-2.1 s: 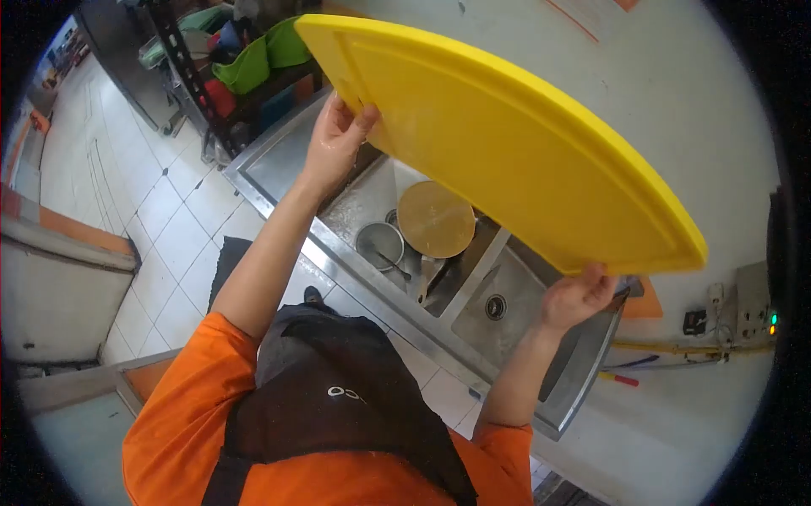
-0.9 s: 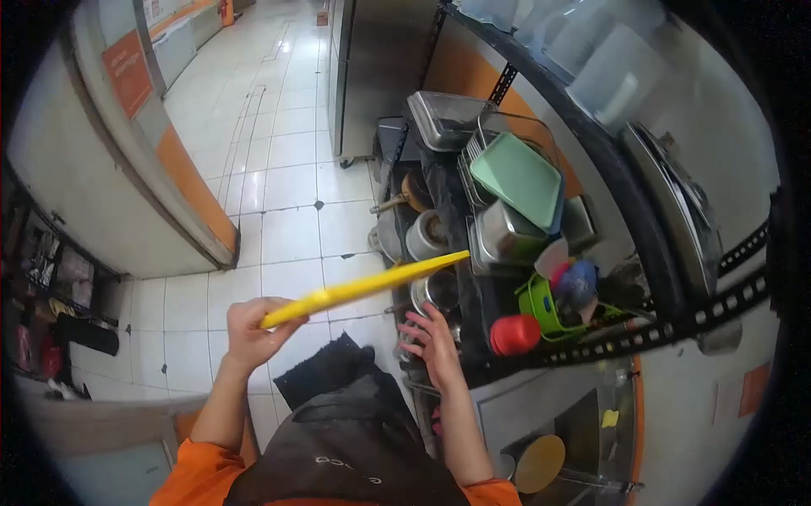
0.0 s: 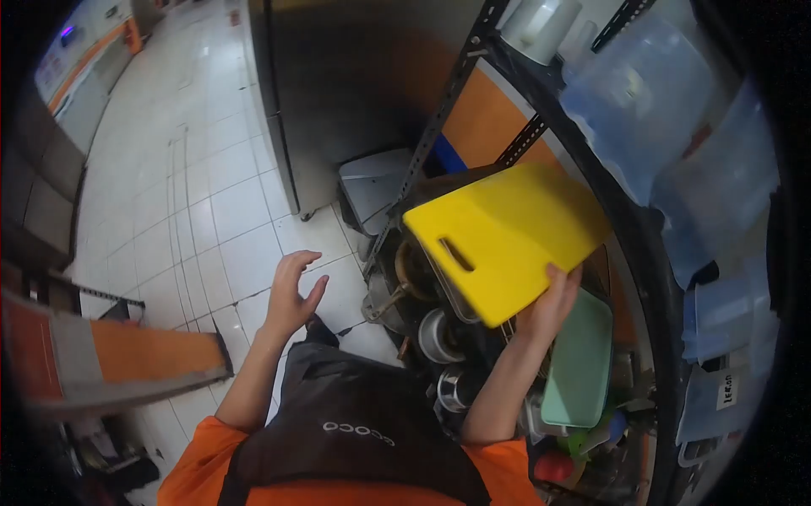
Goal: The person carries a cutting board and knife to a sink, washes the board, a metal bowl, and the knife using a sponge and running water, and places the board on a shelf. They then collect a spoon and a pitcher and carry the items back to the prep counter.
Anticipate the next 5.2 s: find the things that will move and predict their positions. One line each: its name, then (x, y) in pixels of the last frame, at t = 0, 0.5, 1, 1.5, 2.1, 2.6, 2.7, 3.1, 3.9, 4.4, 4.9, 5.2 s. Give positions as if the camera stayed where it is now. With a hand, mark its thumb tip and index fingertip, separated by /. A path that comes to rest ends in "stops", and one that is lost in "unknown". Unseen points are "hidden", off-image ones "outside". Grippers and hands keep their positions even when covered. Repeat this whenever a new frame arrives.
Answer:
yellow cutting board: (509, 238) (508, 173) (505, 123) (491, 150) stops
metal spoon: (536, 503) (536, 503) (536, 503) (536, 503) (536, 503) (536, 503) (536, 503) (537, 502) (585, 483) (587, 483) (587, 488) (582, 494)
left hand: (325, 281)/(317, 256) (279, 216)/(282, 197) (266, 211)/(269, 197) (291, 250)/(298, 233) outside outside outside (544, 500)/(546, 495) (586, 493)/(586, 489) (590, 491)/(586, 490) (596, 491)/(595, 489) (592, 482)/(592, 482)
right hand: (550, 265)/(564, 247) (542, 156)/(555, 160) (505, 106)/(496, 113) (481, 165)/(485, 158) outside outside outside outside (591, 490)/(585, 490) (602, 484)/(598, 483) (604, 489)/(601, 489) (600, 496)/(600, 493)

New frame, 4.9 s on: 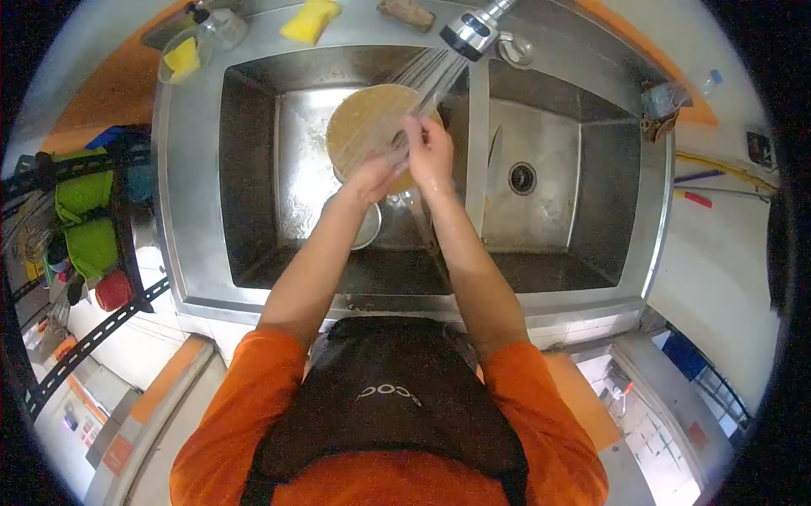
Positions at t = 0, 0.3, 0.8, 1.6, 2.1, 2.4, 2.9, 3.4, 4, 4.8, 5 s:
metal spoon: (400, 142) (416, 158) (440, 169) (366, 137) (178, 236) (120, 298) (42, 331) hidden hidden hidden hidden
small metal bowl: (356, 221) (356, 221) (356, 221) (356, 221) (349, 218) (331, 215) (317, 228) (293, 208) (313, 188) (380, 189) (369, 156)
yellow sponge: (310, 20) (310, 20) (310, 20) (310, 20) (310, 20) (310, 20) (310, 20) (310, 20) (305, 21) (385, 136) (361, 177)
left hand: (404, 138)/(410, 131) (393, 124)/(403, 120) (412, 123)/(417, 130) (388, 149)/(364, 108) (216, 222)/(189, 205) (150, 279)/(117, 269) (41, 309)/(29, 321) (209, 225)/(196, 206) (293, 208)/(283, 185) (372, 184)/(361, 146) (351, 168)/(341, 139)
right hand: (407, 120)/(404, 124) (403, 147)/(399, 140) (422, 156)/(420, 140) (405, 129)/(381, 128) (371, 243)/(365, 234) (355, 239)/(354, 235) (342, 209)/(333, 194) (314, 204)/(307, 187) (306, 43)/(302, 26) (383, 149)/(388, 130) (364, 190)/(356, 173)

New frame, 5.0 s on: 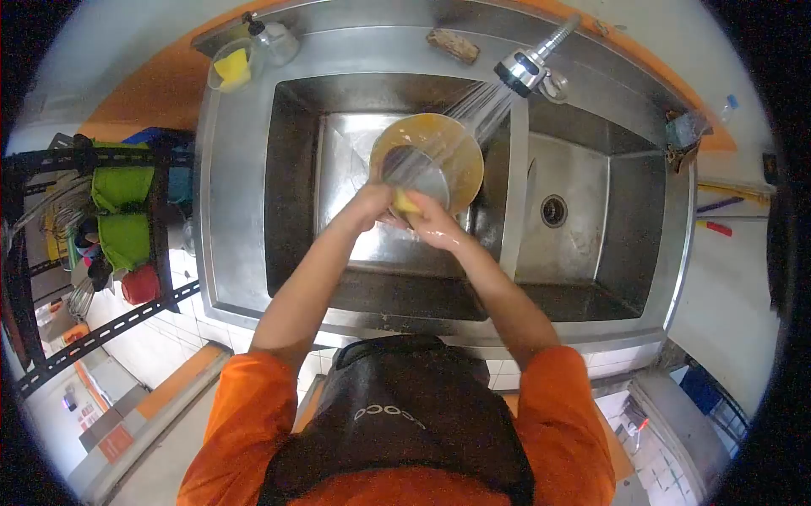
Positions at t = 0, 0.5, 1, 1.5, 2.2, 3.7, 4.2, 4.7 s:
small metal bowl: (416, 181) (407, 201) (393, 193) (399, 196) (421, 211) (310, 266) (302, 293) (300, 301)
yellow sponge: (405, 201) (421, 190) (410, 208) (403, 220) (396, 212) (369, 303) (389, 319) (407, 333)
left hand: (398, 192)/(388, 163) (384, 203)/(382, 169) (368, 193)/(370, 158) (370, 193)/(367, 184) (388, 214)/(392, 200) (284, 272)/(291, 242) (276, 295)/(282, 268) (275, 299)/(281, 274)
right hand: (407, 215)/(400, 197) (439, 200)/(423, 194) (433, 235)/(413, 220) (407, 237)/(396, 217) (392, 211)/(387, 202) (357, 299)/(366, 294) (375, 350)/(374, 344) (413, 337)/(406, 330)

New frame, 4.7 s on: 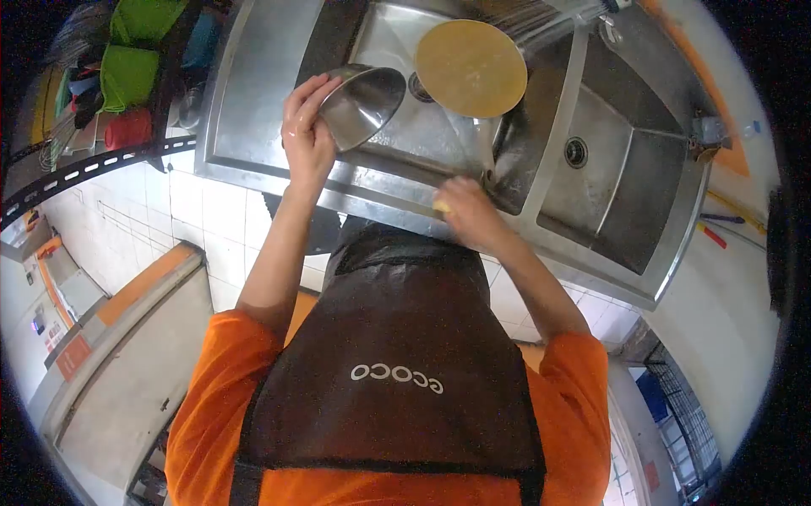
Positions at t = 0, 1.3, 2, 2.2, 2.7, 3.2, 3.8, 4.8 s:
small metal bowl: (359, 108) (453, 61) (464, 59) (484, 91) (488, 75) (514, 46) (392, 62) (160, 238)
yellow sponge: (441, 205) (489, 60) (469, 67) (463, 69) hidden hidden (496, 124) (490, 88)
left hand: (312, 117)/(338, 81) (421, 50)/(445, 17) (435, 42)/(454, 18) (452, 76)/(461, 48) (465, 57)/(471, 38) (469, 19)/(488, 38) (376, 70)/(377, 67) (144, 252)/(158, 238)
right hand: (446, 211)/(441, 202) (484, 80)/(468, 66) (464, 102)/(454, 90) (470, 73)/(464, 64) (463, 101)/(459, 81) (566, 47)/(542, 42) (490, 126)/(495, 112) (479, 67)/(478, 68)

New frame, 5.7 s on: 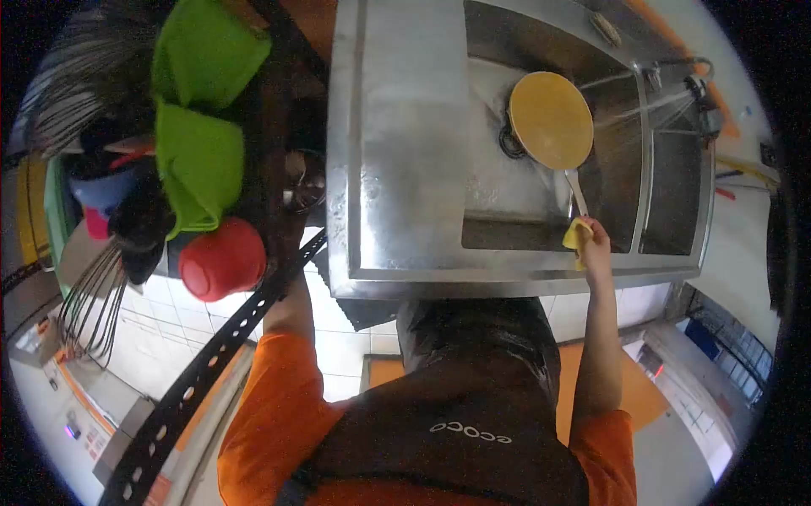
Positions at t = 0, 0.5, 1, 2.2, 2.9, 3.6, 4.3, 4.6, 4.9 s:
small metal bowl: (300, 181) (297, 182) (283, 184) hidden hidden hidden hidden hidden hidden
yellow sponge: (577, 237) (580, 228) (611, 208) (597, 184) (644, 203) (619, 150) (608, 134) (601, 135) (600, 123)
yellow-handled knife: hidden hidden hidden (599, 167) (626, 147) (630, 128) (625, 121) (623, 129) (626, 142)
left hand: (283, 203)/(289, 196) (285, 204)/(294, 201) (311, 259)/(313, 252) (559, 221)/(550, 202) (635, 188)/(625, 181) (626, 191)/(620, 181) (625, 183)/(618, 175) (622, 193)/(614, 184) (626, 203)/(618, 192)
right hand: (581, 225)/(577, 219) (586, 217)/(582, 213) (616, 192)/(612, 188) (594, 189)/(594, 194) (646, 212)/(640, 187) (622, 143)/(614, 136) (612, 127)/(605, 123) (606, 123)/(597, 124) (606, 116)/(597, 115)

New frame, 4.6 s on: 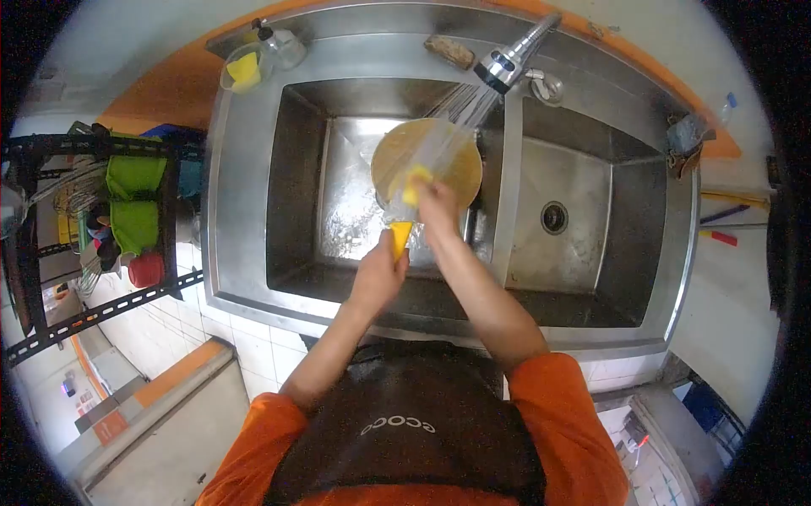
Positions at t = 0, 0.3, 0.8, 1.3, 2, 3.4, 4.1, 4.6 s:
yellow sponge: (416, 186) (428, 171) (428, 195) (444, 173) (438, 179) (442, 184) (439, 176) (412, 207)
yellow-handled knife: (418, 177) (420, 192) (438, 174) (437, 171) (435, 168) (438, 170) (429, 188) (413, 175)
left hand: (405, 254)/(392, 244) (407, 265)/(395, 253) (418, 245)/(407, 231) (423, 243)/(411, 229) (413, 236)/(403, 212) (414, 226)/(401, 210) (400, 230)/(413, 235) (387, 213)/(405, 226)
right hand: (418, 172)/(416, 174) (433, 162)/(431, 162) (423, 179)/(427, 174) (438, 160)/(440, 161) (444, 183)/(436, 172) (439, 204)/(426, 191) (441, 188)/(431, 176) (423, 209)/(413, 199)

